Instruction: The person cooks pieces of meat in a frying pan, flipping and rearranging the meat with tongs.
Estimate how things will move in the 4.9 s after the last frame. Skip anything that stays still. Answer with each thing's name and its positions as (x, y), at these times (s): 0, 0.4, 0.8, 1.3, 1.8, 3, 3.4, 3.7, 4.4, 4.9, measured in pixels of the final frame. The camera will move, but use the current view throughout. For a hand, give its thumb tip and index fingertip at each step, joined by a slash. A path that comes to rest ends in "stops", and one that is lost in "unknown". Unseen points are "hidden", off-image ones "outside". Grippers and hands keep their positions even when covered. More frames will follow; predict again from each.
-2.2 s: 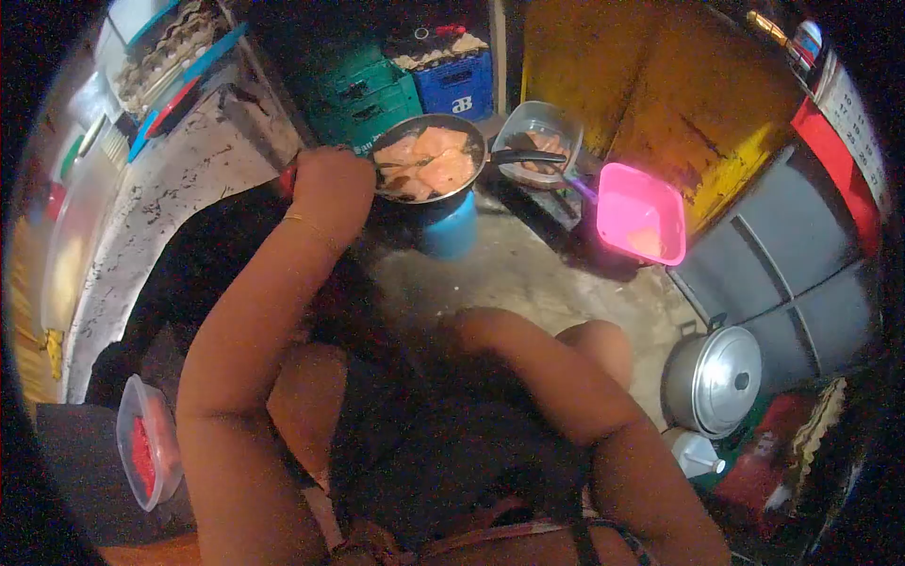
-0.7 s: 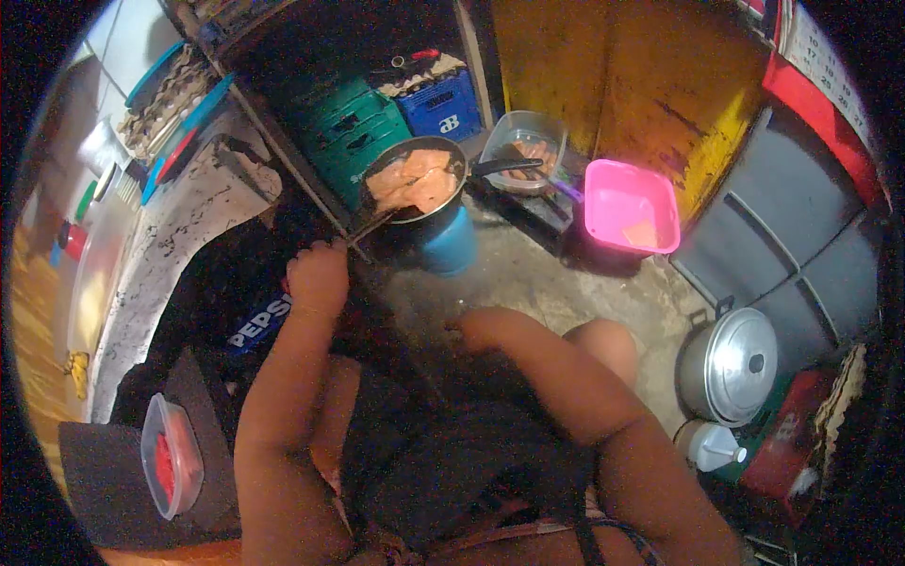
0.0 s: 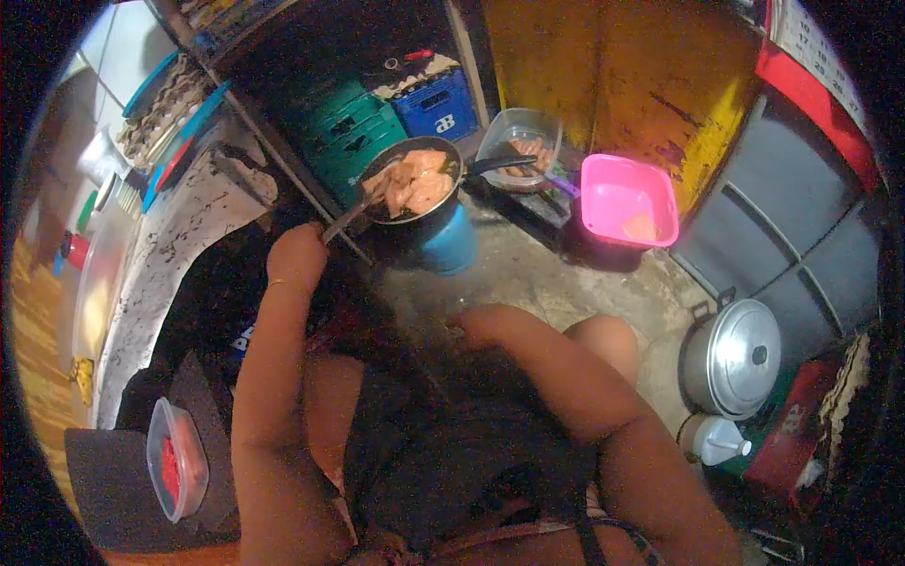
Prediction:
metal tongs with red handles: (348, 218) (343, 224) (351, 221) (391, 218) (390, 214) (378, 220) (352, 213) (358, 227) (354, 203) (383, 184)
pink meat slice: (400, 191) (391, 204) (390, 203) (385, 201) (385, 201) (379, 204) (386, 206) (381, 205) (394, 205) (394, 205)
left hand: (315, 242)/(318, 236) (317, 249)/(315, 248) (322, 242)/(323, 243) (358, 234)/(360, 235) (362, 234)/(364, 229) (348, 237)/(352, 238) (326, 235)/(328, 237) (327, 243)/(329, 246) (327, 226)/(330, 229) (361, 207)/(362, 209)

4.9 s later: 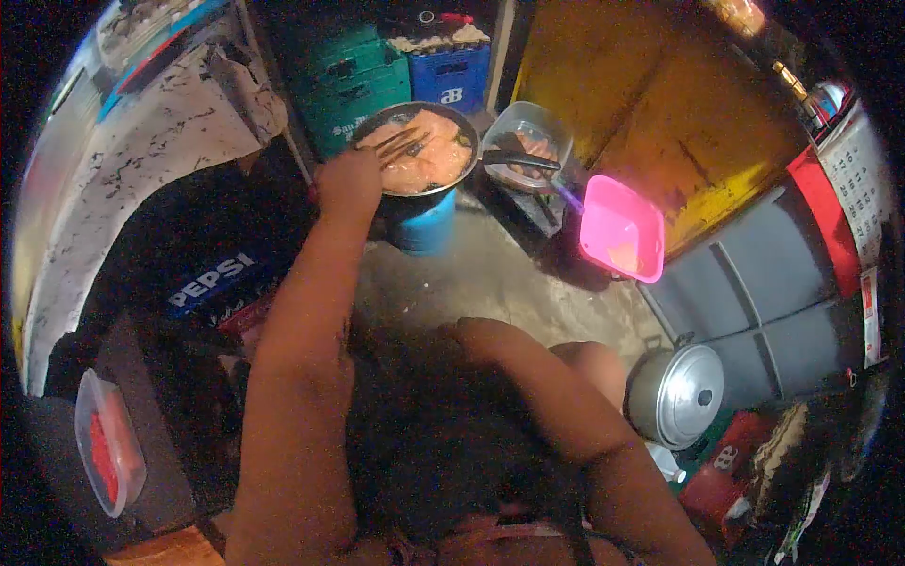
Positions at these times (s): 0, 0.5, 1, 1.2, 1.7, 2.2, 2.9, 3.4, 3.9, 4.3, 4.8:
metal tongs with red handles: (394, 147) (373, 149) (352, 169) (349, 171) (373, 162) (388, 154) (369, 159) (353, 164) (357, 197) (340, 173) (343, 173)
left hand: (362, 167)/(361, 170) (343, 162)/(340, 164) (314, 189)/(310, 192) (318, 188)/(315, 193) (337, 182)/(336, 184) (353, 178)/(354, 183) (337, 186)/(335, 189) (313, 188)/(313, 186) (314, 210)/(313, 211) (300, 192)/(301, 189) (301, 196)/(296, 191)

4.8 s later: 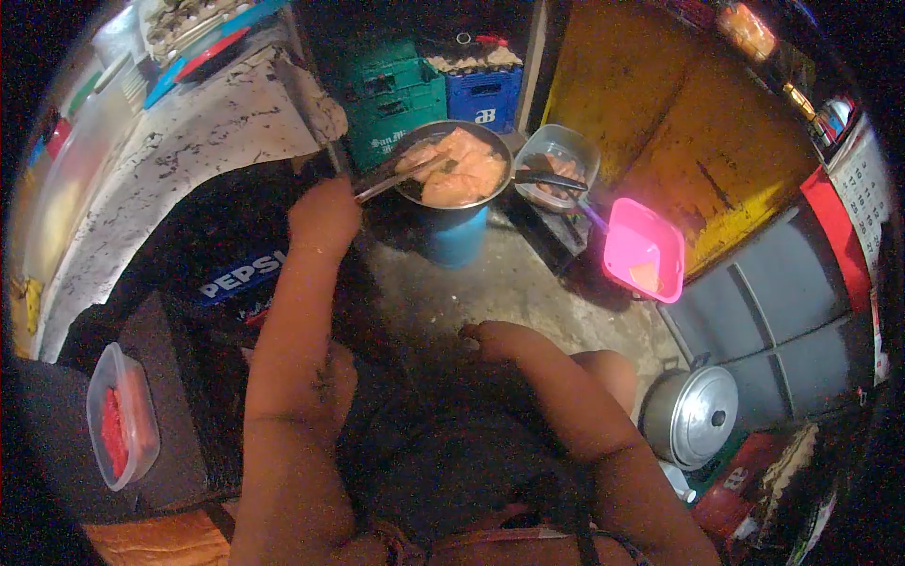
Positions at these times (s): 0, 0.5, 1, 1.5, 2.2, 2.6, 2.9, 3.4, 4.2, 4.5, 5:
metal tongs with red handles: (387, 181) (386, 194) (419, 208) (405, 207) (390, 191) (404, 193) (427, 196) (435, 183) (450, 197) (442, 207) (429, 191)
pink meat slice: (447, 188) (447, 188) (442, 188) (433, 186) (429, 187) stops
left hand: (346, 199)/(341, 195) (344, 222)/(339, 213) (377, 224)/(376, 222) (364, 213)/(363, 215) (346, 204)/(346, 206) (362, 205)/(362, 206) (389, 210)/(389, 206) (393, 203)/(395, 202) (412, 218)/(410, 215) (401, 225)/(399, 223) (392, 219)/(383, 211)

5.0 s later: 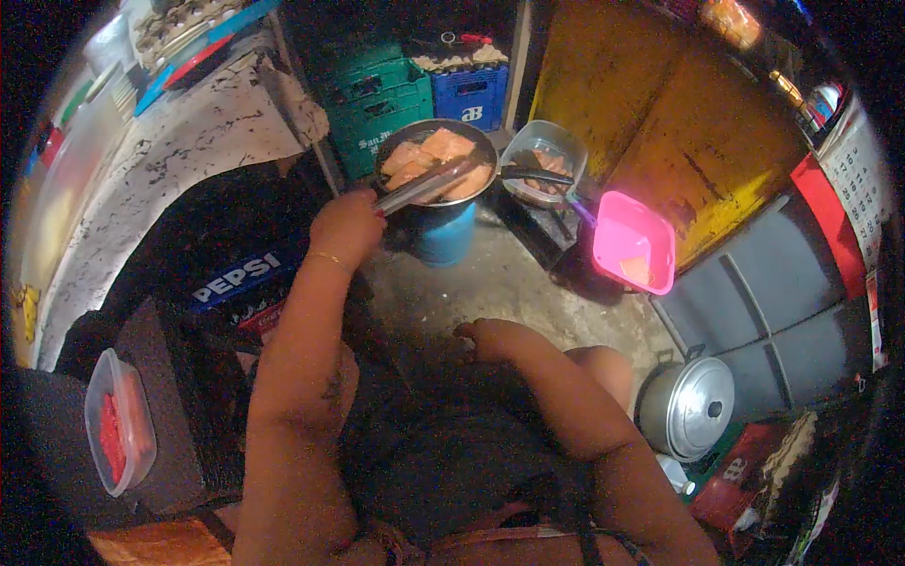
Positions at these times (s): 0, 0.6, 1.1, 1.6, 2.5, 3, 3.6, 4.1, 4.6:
metal tongs with red handles: (414, 190) (374, 179) (362, 151) (415, 185) (403, 172) (415, 192) (429, 197) (430, 197) (385, 180)
left hand: (378, 218)/(369, 210) (341, 213)/(328, 207) (351, 199)/(347, 213) (401, 219)/(394, 234) (393, 204)/(386, 229) (403, 208)/(405, 230) (417, 213)/(421, 236) (417, 213)/(415, 239) (381, 204)/(371, 214)

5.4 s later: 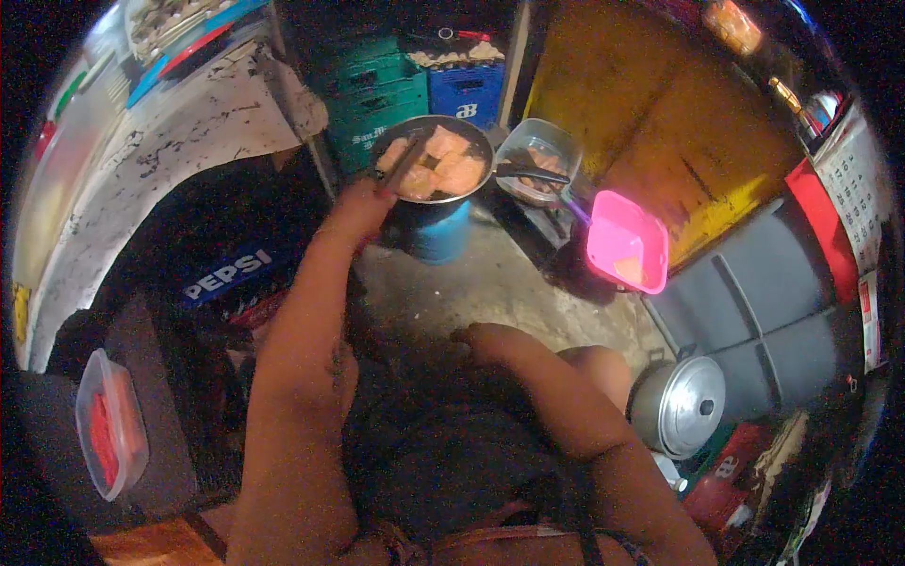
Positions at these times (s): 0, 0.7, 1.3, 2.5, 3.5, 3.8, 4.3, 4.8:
metal tongs with red handles: (397, 171) (380, 197) (379, 185) (400, 193) (388, 188) (387, 188) (378, 193) (379, 187)
left hand: (387, 193)/(376, 197) (341, 214)/(339, 216) (341, 206)/(340, 207) (399, 194)/(404, 206) (388, 202)/(389, 220) (390, 209)/(384, 231) (384, 212)/(377, 224) (382, 214)/(375, 230)

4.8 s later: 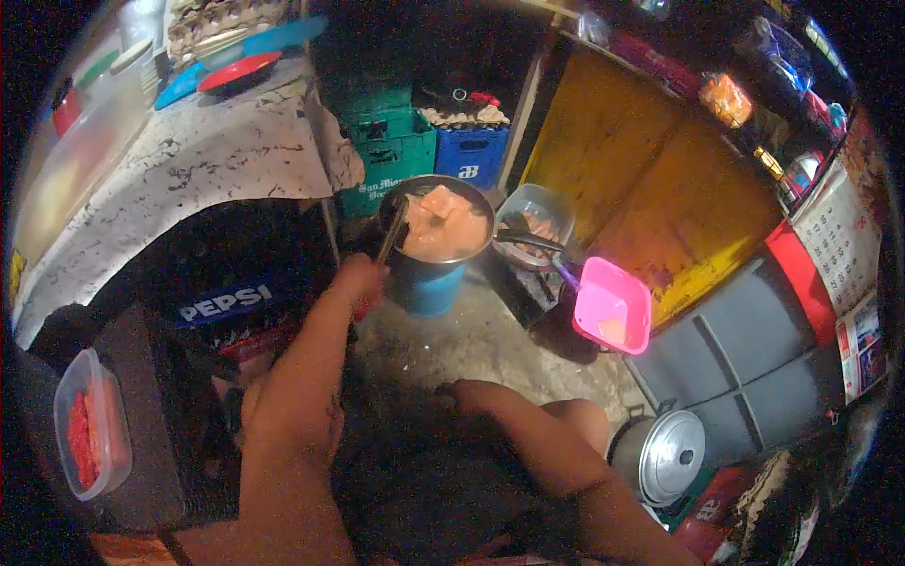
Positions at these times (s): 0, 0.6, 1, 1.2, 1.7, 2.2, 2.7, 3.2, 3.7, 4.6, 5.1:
metal tongs with red handles: (387, 241) (394, 246) (388, 239) (381, 227) (384, 218) (405, 236) (379, 235) (374, 242) (403, 239) (418, 242) (426, 236)
left hand: (388, 268)/(380, 282) (392, 269)/(386, 280) (388, 266)/(377, 269) (376, 259)/(364, 257) (359, 250)/(358, 248) (374, 262)/(374, 256) (353, 256)/(352, 253) (342, 258)/(341, 256) (370, 257)/(368, 256) (385, 258)/(385, 256) (393, 253)/(392, 250)

